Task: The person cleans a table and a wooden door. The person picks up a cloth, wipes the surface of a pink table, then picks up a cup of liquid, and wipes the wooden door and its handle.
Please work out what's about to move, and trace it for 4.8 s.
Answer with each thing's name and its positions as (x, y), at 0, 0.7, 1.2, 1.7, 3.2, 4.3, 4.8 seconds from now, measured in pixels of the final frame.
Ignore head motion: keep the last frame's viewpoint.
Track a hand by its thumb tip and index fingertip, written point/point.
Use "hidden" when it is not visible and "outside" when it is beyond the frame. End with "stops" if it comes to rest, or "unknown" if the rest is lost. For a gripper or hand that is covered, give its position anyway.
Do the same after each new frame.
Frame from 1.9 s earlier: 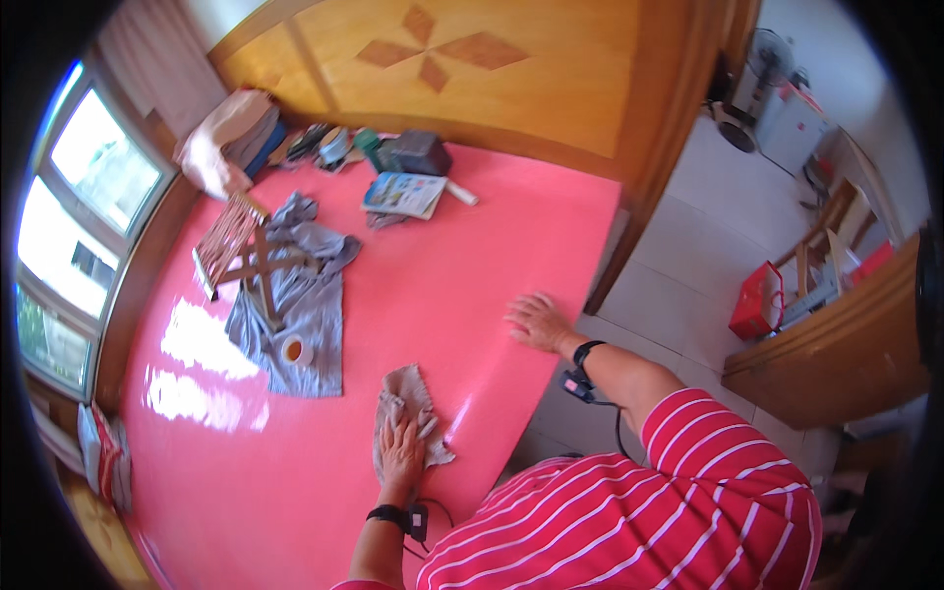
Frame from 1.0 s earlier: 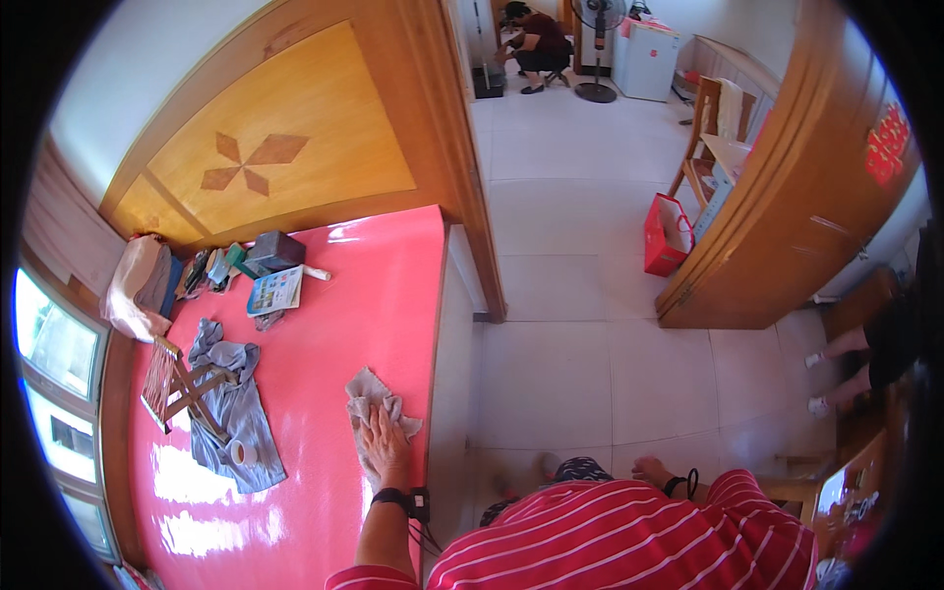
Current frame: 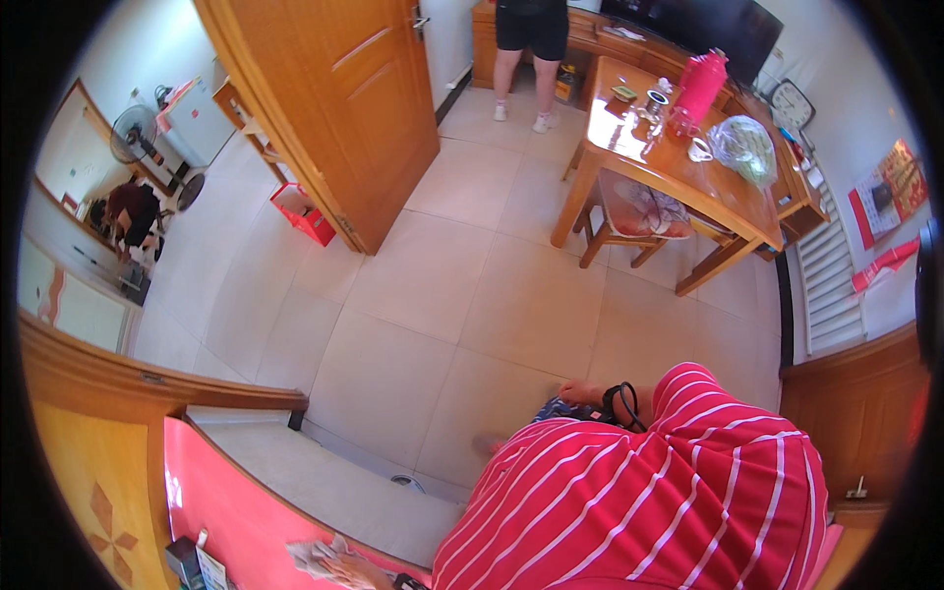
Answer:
gray-brown cleaning cloth: (320, 559) (315, 558) outside outside (509, 476) (511, 470) (423, 464)
white teacup: (701, 149) (701, 149) (701, 149) (701, 149) (657, 172) (564, 173) (381, 220)
right hand: (559, 399)/(559, 402) (566, 387)/(569, 392) (507, 381)/(507, 384) (529, 390)/(530, 388) (656, 189)/(654, 189) (586, 185)/(585, 188) (433, 228)/(434, 229)

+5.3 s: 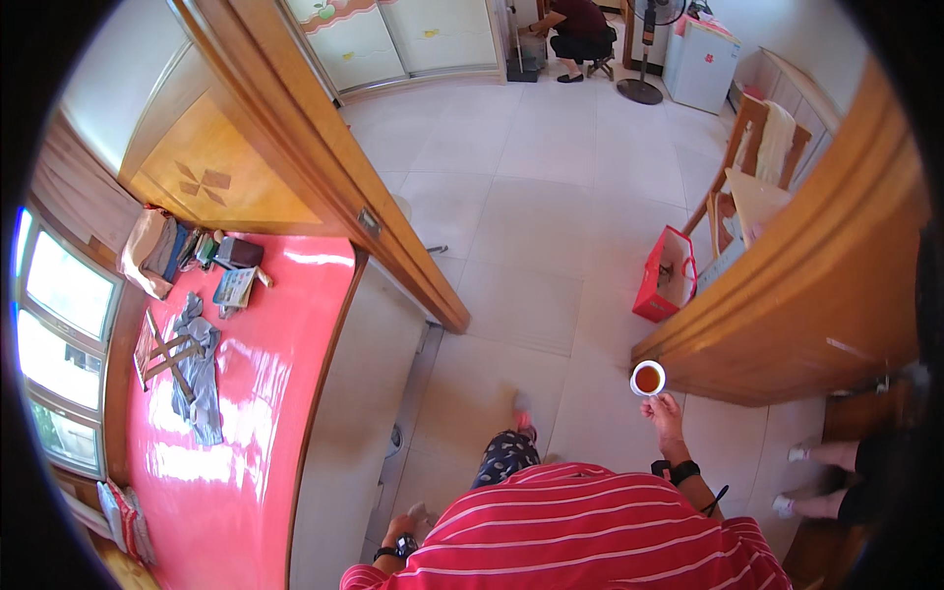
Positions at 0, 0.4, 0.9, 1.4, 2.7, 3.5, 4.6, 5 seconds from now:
gray-brown cleaning cloth: (422, 519) (441, 414) (453, 312) (463, 233) (480, 104) (491, 80) stops
white teacup: (647, 379) (633, 243) (602, 142) (568, 83) (545, 34) (534, 27) stops
left hand: (418, 520)/(416, 519) (448, 420)/(444, 415) (470, 335)/(469, 336) (470, 227)/(471, 234) (479, 102)/(480, 107) (492, 76)/(495, 83) stops
right hand: (655, 399)/(652, 403) (649, 281)/(647, 285) (620, 176)/(620, 179) (587, 109)/(587, 111) (558, 49)/(558, 51) (544, 39)/(544, 41) stops

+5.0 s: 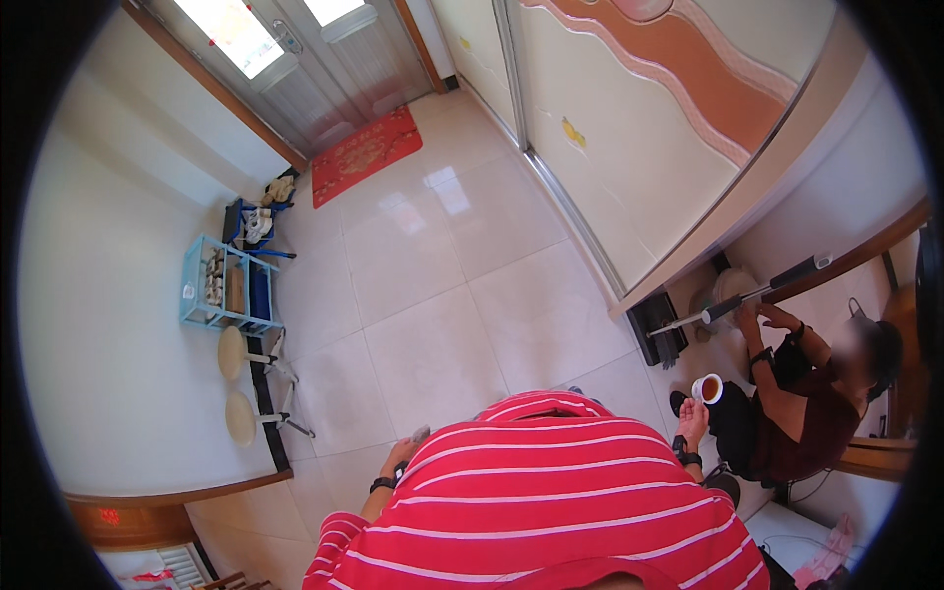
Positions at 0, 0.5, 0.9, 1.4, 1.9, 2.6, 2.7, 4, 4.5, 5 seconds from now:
gray-brown cleaning cloth: (420, 435) (422, 434) (426, 441) (435, 462) (442, 494) (426, 510) (432, 509) (303, 569) (285, 581) (272, 589)
white teacup: (708, 389) (708, 389) (705, 370) (692, 352) (609, 304) (341, 343) (335, 349) (211, 521) (199, 538) (192, 556)
left hand: (423, 438)/(423, 443) (425, 437)/(426, 441) (433, 436)/(436, 439) (433, 448)/(437, 450) (428, 483)/(434, 479) (418, 513)/(429, 513) (422, 515)/(433, 516) (304, 576)/(310, 576) (320, 566)/(326, 566) outside
right hand: (702, 401)/(698, 398) (702, 400)/(700, 398) (703, 389)/(700, 386) (682, 351)/(680, 351) (620, 321)/(620, 321) (363, 332)/(368, 332) (354, 338)/(358, 338) (223, 508)/(226, 508) (208, 527)/(210, 526) (199, 546)/(201, 545)

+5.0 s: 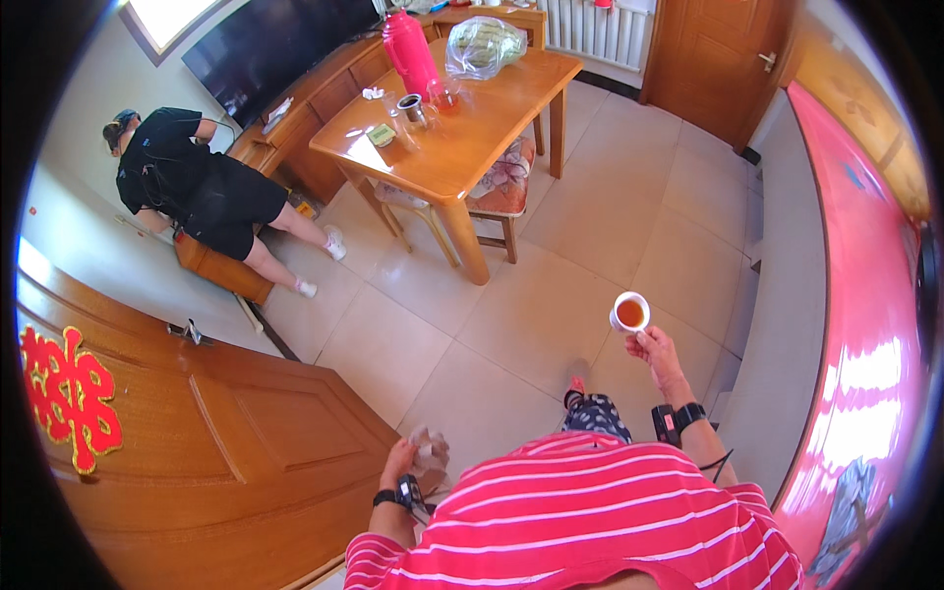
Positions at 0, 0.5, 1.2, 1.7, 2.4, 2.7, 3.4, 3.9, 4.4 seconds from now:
gray-brown cleaning cloth: (429, 454) (434, 268) (425, 120) (460, 110) (700, 200) (820, 269) (859, 304) (869, 355) (892, 414)
white teacup: (630, 313) (579, 148) (484, 93) (470, 100) (488, 102) (488, 102) hidden hidden hidden
left hand: (419, 446)/(423, 447) (412, 292)/(416, 291) (409, 180)/(414, 181) (480, 203)/(483, 210) (669, 271)/(661, 279) (806, 326)/(800, 330) (846, 335)/(846, 342) (853, 388)/(849, 391) (865, 433)/(865, 436)
right hand: (641, 332)/(638, 335) (597, 181)/(595, 188) (510, 118)/(510, 124) (495, 117)/(494, 124) (532, 172)/(533, 175) (572, 234)/(574, 235) (586, 281)/(584, 281) (578, 316)/(576, 314) (661, 455)/(658, 452)

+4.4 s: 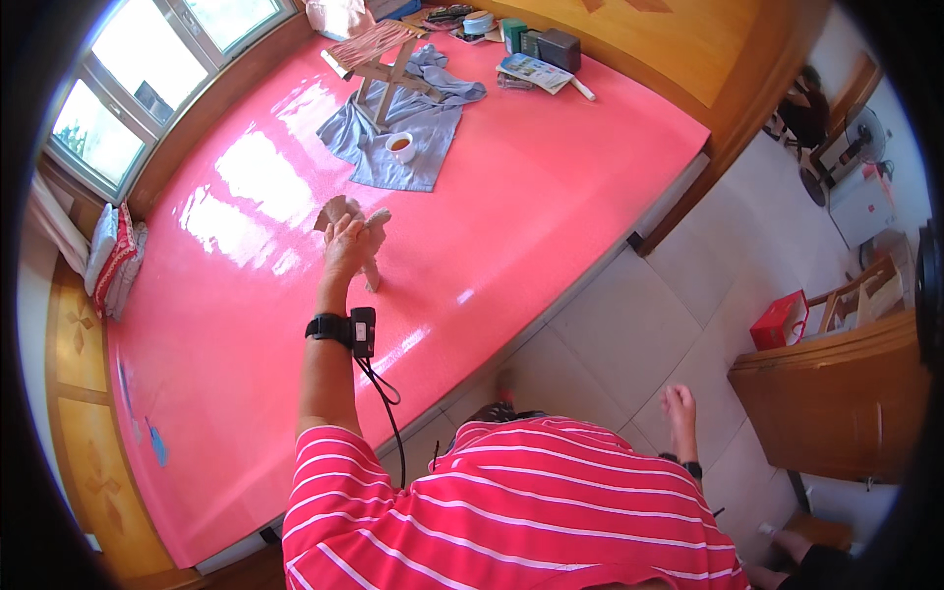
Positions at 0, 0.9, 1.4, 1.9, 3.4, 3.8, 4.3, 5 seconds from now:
gray-brown cleaning cloth: (356, 233) (325, 169) stops
white teacup with pink flowers: (400, 146) (395, 147) (393, 142) (367, 91) (329, 114) (292, 107) (313, 126) (333, 207)
left hand: (368, 231)/(363, 225) (399, 164)/(398, 165) (393, 162)/(400, 166) (353, 127)/(362, 140) (233, 205)/(255, 212) (197, 192)/(227, 188) (304, 184)/(318, 198) (331, 237)/(339, 244)
right hand: (672, 387)/(669, 390) (576, 227)/(586, 209) stops

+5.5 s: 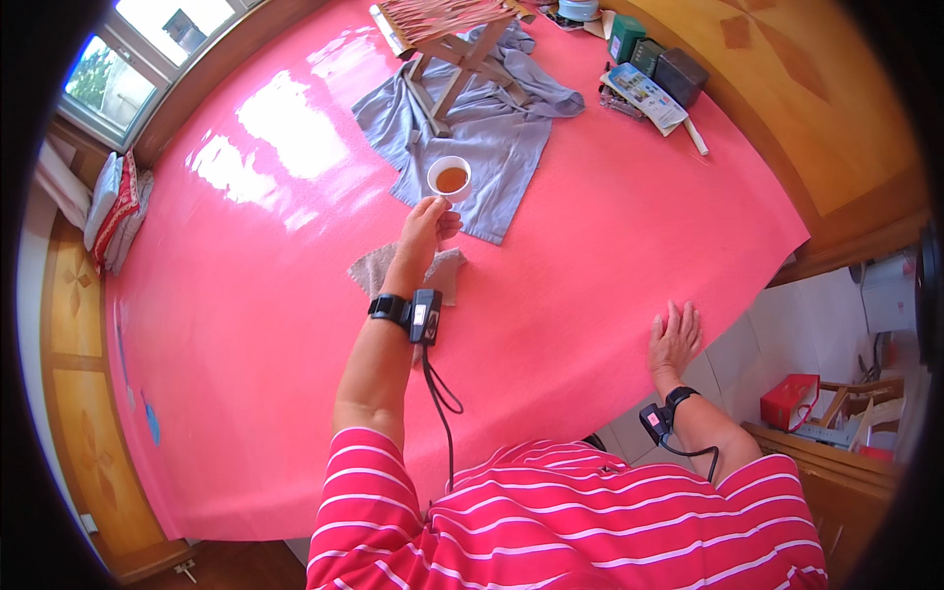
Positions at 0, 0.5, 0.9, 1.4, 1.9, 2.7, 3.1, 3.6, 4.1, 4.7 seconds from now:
gray-brown cleaning cloth: (404, 277) (404, 277) (417, 270) (493, 295) (567, 319) (754, 274) (735, 228) (684, 181) (889, 177) (868, 210)
white teacup with pink flowers: (450, 178) (473, 163) stops
left hand: (441, 199)/(450, 207) (469, 178)/(475, 184) (428, 264)/(404, 246) unknown
right hand: (661, 320)/(676, 303) (659, 323)/(675, 306) (659, 320)/(676, 305) (647, 314)/(665, 299) (642, 328)/(654, 307) (722, 369)/(716, 363) (759, 322)/(755, 318) (754, 281)/(750, 270) (813, 252)/(810, 242) unknown

